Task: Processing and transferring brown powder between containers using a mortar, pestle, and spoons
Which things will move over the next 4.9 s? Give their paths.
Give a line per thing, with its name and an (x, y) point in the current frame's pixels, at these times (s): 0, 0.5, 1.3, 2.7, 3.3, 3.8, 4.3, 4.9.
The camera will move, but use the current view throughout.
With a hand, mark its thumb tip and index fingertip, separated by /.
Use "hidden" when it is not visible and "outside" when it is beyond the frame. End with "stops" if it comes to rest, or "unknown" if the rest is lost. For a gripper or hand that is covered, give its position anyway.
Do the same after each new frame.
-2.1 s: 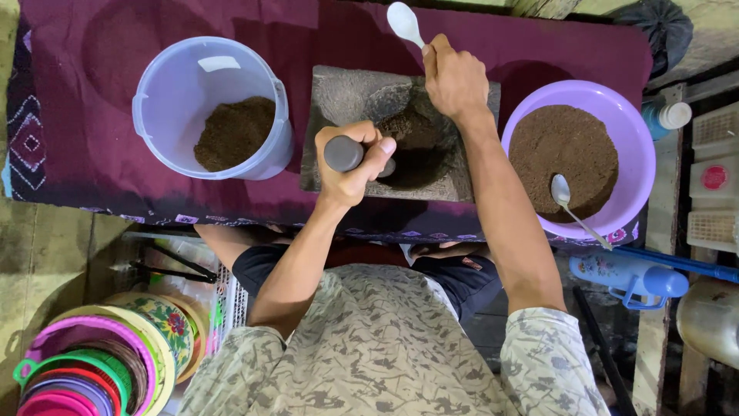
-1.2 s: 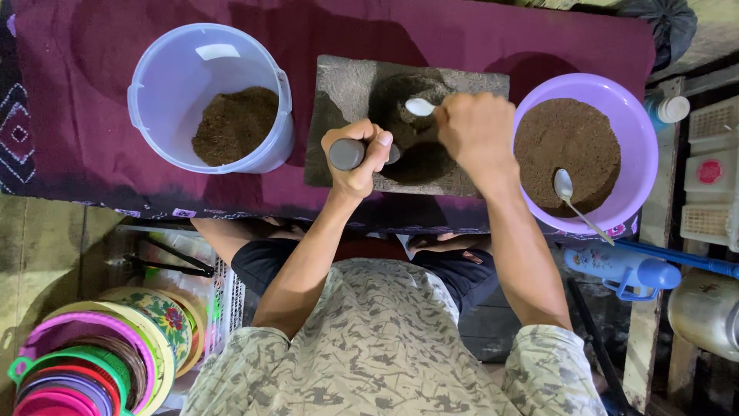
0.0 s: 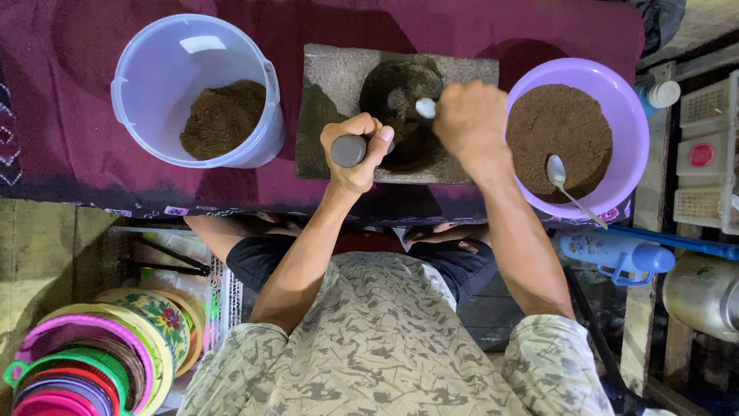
dark gray pestle: (357, 149) (356, 149) (354, 152) (345, 156) (338, 160) (329, 157) (307, 129) (300, 129)
white plastic spoon: (430, 109) (404, 120) (408, 124) (411, 121) (392, 116) (410, 132) (421, 126) (401, 128)
left hand: (388, 125)/(369, 154) (391, 126)/(373, 156) (391, 128)/(367, 158) (381, 129)/(361, 164) (377, 131)/(352, 167) (367, 132)/(348, 166) (254, 97)/(259, 130) (242, 100)/(249, 129)
right hand: (447, 110)/(456, 112) (419, 126)/(426, 123) (429, 132)/(433, 131) (426, 119)/(441, 115) (402, 104)/(409, 111) (423, 126)/(427, 124) (446, 114)/(438, 120) (414, 127)/(409, 125)

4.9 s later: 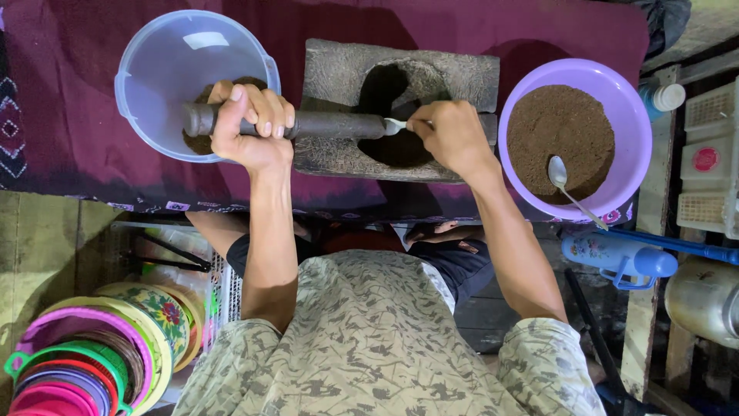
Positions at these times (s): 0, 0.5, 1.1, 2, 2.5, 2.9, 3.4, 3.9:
dark gray pestle: (298, 124) (299, 124) (349, 127) (362, 154) (376, 169) (378, 177) (375, 169) (382, 155)
white plastic spoon: (400, 125) (422, 112) outside (388, 2) (391, 2) stops
left hand: (239, 93)/(246, 123) (244, 97)/(252, 128) (392, 115)/(368, 146) (414, 137)/(377, 158) (426, 150)/(394, 173) (431, 163)/(401, 181) (425, 149)/(392, 169) (431, 135)/(400, 157)
right hand: (413, 123)/(408, 122) (445, 116)/(440, 120) (431, 8)/(433, 19) (411, 23)/(420, 29) stops

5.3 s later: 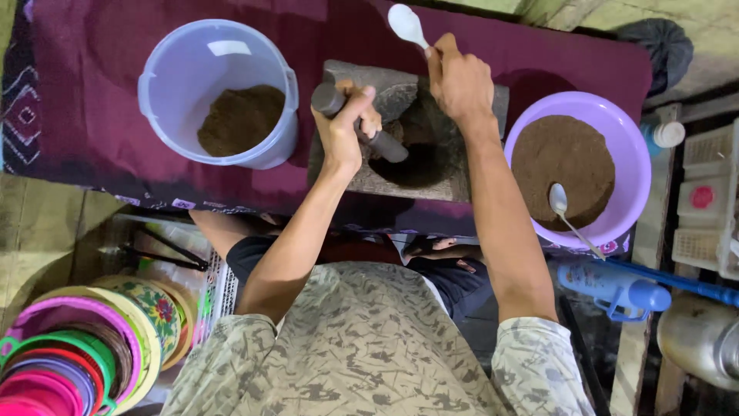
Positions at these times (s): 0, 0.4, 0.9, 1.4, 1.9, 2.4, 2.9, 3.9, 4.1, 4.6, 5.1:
dark gray pestle: (361, 125) (349, 123) (346, 117) (346, 117) (346, 117) (346, 117) (346, 117) (355, 117) (370, 122) (369, 129) (383, 133)
white plastic spoon: (413, 31) (409, 29) (367, 22) (286, 27) (263, 26) (207, 22) (204, 38) (431, 105) stops
translucent blue bucket with brown powder: (221, 96) (221, 96) (221, 96) (221, 96) (215, 94) (182, 90) (179, 92) (178, 85) stops
left hand: (373, 91)/(354, 108) (343, 86)/(331, 94) (251, 86)/(232, 62) (208, 144)/(148, 105) (193, 146)/(128, 115) (157, 134)/(83, 106) (157, 138)/(87, 109) (348, 82)/(337, 94) (387, 99)/(395, 100) (415, 126)/(397, 145) (428, 133)/(401, 155)
right hand: (430, 51)/(442, 59) (428, 49)/(439, 55) (390, 46)/(403, 49) (317, 49)/(324, 52) (294, 36)/(301, 49) (238, 25)/(250, 39) (235, 38)/(243, 50) (449, 122)/(458, 126) stops

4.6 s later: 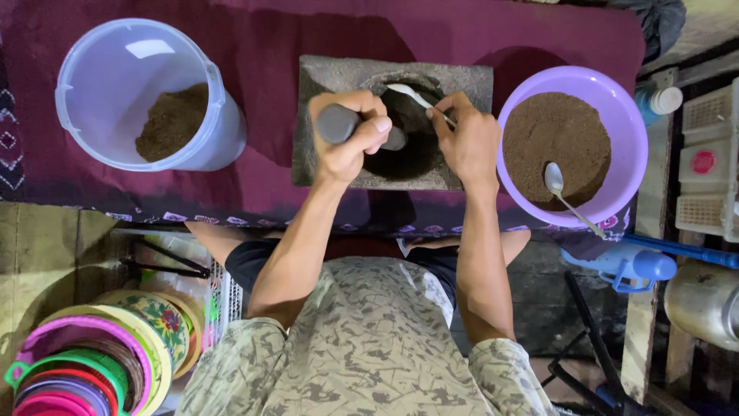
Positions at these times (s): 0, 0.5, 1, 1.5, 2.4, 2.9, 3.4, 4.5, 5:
dark gray pestle: (349, 127) (365, 130) (356, 154) (354, 165) (355, 183) (369, 170) (359, 157) (358, 140) (358, 155)
white plastic spoon: (417, 98) (416, 99) (417, 101) (416, 101) (414, 102) (419, 108) (397, 117) stops
left hand: (393, 123)/(377, 143) (408, 128)/(384, 152) (401, 158)/(368, 176) (402, 157)/(375, 182) (407, 177)/(382, 198) (419, 167)/(385, 187) (409, 158)/(378, 176) (404, 140)/(371, 166) (399, 154)/(377, 177)
right hand: (432, 111)/(441, 114) (431, 113)/(439, 117) (431, 114)/(439, 118) (432, 115)/(440, 117) (434, 117)/(437, 120) (433, 119)/(434, 116) (420, 115)/(414, 122) (410, 119)/(414, 121) (414, 105)/(427, 123)

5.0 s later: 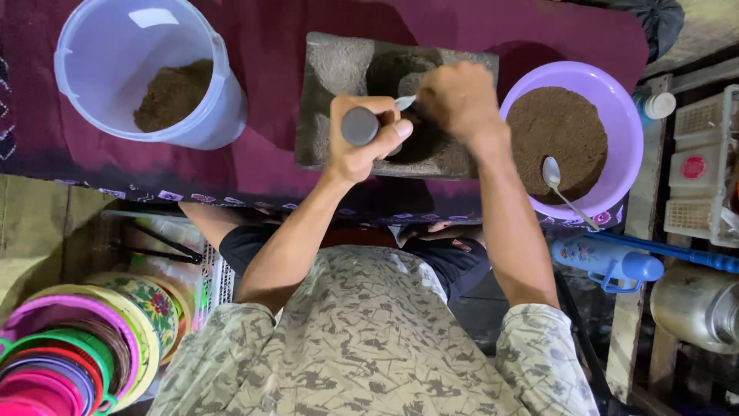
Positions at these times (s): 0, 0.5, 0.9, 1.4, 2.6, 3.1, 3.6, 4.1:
dark gray pestle: (365, 129) (359, 127) (349, 129) (350, 133) (347, 139) (338, 142) (349, 134) (373, 144)
white plastic spoon: (406, 102) (411, 103) (406, 115) (414, 112) (407, 127) (403, 109) (419, 55) (397, 6)
left hand: (410, 123)/(385, 148) (402, 116)/(383, 148) (400, 117)/(374, 148) (397, 121)/(373, 150) (397, 123)/(370, 150) (392, 126)/(364, 156) (400, 126)/(382, 151) (424, 135)/(400, 157)
right hand: (420, 89)/(432, 108) (429, 94)/(436, 109) (420, 101)/(426, 109) (426, 108)/(434, 111) (412, 117)/(417, 121) (421, 105)/(417, 110) (450, 61)/(442, 70) (418, 22)/(423, 33)

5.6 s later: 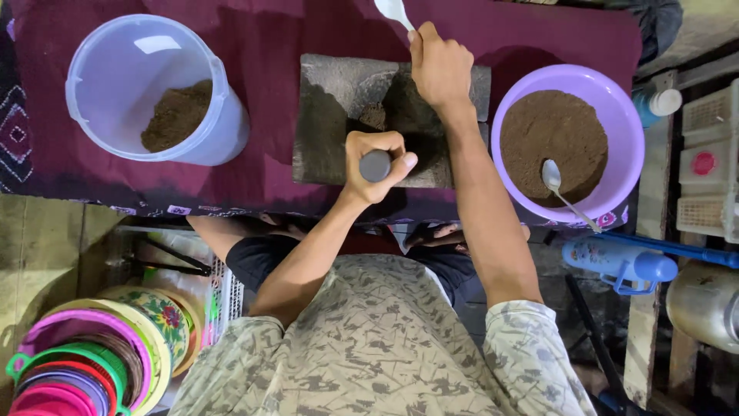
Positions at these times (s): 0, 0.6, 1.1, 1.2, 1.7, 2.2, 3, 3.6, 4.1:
dark gray pestle: (375, 164) (381, 163) (380, 180) (376, 185) (386, 191) (378, 186) (356, 145) (343, 144) (364, 168)
left hand: (416, 152)/(391, 175) (422, 158)/(384, 170) (423, 172)/(384, 186) (424, 180)/(386, 196) (432, 188)/(396, 203) (425, 178)/(377, 189) (396, 136)/(369, 156) (390, 136)/(366, 161) (414, 156)/(389, 177)

